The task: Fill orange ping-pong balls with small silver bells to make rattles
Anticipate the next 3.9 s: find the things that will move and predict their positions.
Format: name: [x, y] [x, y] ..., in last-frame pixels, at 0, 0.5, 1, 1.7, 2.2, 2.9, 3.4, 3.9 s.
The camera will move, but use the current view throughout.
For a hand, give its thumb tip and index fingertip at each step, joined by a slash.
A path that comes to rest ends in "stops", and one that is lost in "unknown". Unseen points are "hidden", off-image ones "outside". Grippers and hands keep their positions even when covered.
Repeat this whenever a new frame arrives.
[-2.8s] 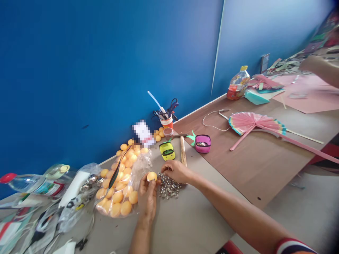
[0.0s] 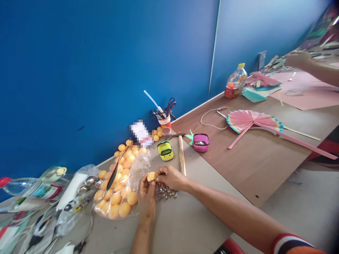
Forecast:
small silver bell: hidden hidden hidden [161, 170] [157, 176] [154, 180] hidden hidden
right hand: [157, 179]/[156, 180] [158, 180]/[158, 178] [168, 170]/[165, 172] [164, 173]/[162, 174] [157, 178]/[156, 176] stops

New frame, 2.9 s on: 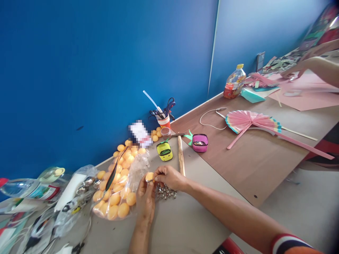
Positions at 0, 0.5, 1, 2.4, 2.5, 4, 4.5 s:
right hand: [155, 179]/[154, 181] [155, 179]/[154, 179] [155, 179]/[156, 178] [172, 179]/[167, 179] [172, 178]/[167, 179] [156, 180]/[155, 179] [157, 181]/[157, 181]

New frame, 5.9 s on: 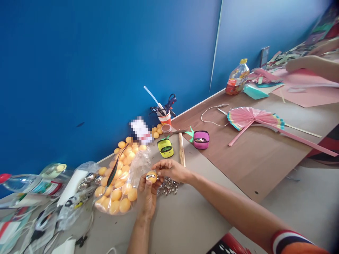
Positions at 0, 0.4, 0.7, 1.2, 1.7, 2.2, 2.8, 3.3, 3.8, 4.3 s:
small silver bell: hidden hidden hidden hidden hidden hidden hidden [161, 168] [157, 173] [155, 175]
left hand: [151, 178]/[153, 176] [151, 178]/[152, 176] [150, 178]/[151, 175] [149, 177]/[146, 170] [148, 176]/[146, 170] [148, 175]/[147, 172] [148, 175]/[148, 170] [149, 176]/[147, 170] [148, 176]/[146, 169] [152, 176]/[151, 170]
right hand: [156, 176]/[152, 171] [155, 176]/[152, 177] [154, 176]/[153, 173] [163, 167]/[158, 170] [165, 169]/[161, 171] [165, 175]/[165, 176] [165, 177]/[165, 176] [164, 168]/[162, 170] [157, 173]/[156, 171] [156, 176]/[156, 175]

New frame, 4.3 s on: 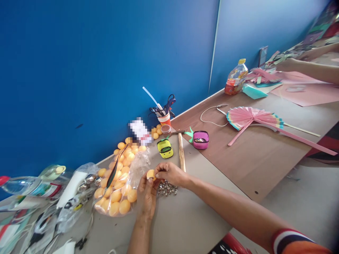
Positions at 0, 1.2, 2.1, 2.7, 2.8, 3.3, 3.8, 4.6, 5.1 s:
right hand: [156, 176]/[156, 176] [157, 177]/[156, 176] [167, 173]/[166, 174] [167, 178]/[166, 179] [165, 175]/[164, 177] [166, 170]/[163, 173] [166, 172]/[163, 173] [165, 172]/[163, 174] [158, 175]/[157, 174]

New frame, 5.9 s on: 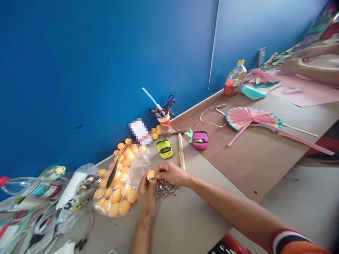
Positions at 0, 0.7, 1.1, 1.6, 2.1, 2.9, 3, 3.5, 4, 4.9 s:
orange ping-pong ball: [151, 175] [153, 176] [145, 175] [148, 175] stops
small silver bell: hidden hidden hidden hidden [158, 170] [157, 175] [156, 176] [157, 177] hidden hidden
right hand: [158, 176]/[156, 178] [158, 178]/[158, 175] [167, 169]/[163, 172] [165, 178]/[164, 178] [158, 170]/[160, 170] [156, 176]/[156, 176] [157, 176]/[156, 176] [158, 176]/[157, 177] [159, 177]/[159, 175] [168, 175]/[167, 175]

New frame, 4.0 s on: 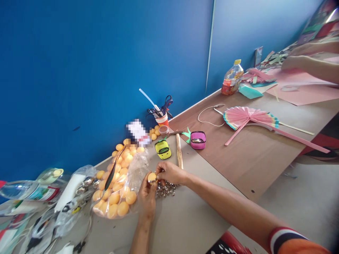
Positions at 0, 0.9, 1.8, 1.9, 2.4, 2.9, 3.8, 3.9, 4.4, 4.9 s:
small silver bell: hidden hidden hidden [157, 170] [154, 173] [154, 176] [155, 178] [155, 178] hidden hidden
right hand: [157, 178]/[157, 176] [167, 175]/[165, 176] [162, 172]/[160, 173] [160, 171]/[159, 171] [153, 173]/[157, 172] [155, 176]/[154, 176] [157, 176]/[155, 178] [157, 177]/[155, 178] [160, 177]/[158, 176] [160, 168]/[158, 169]

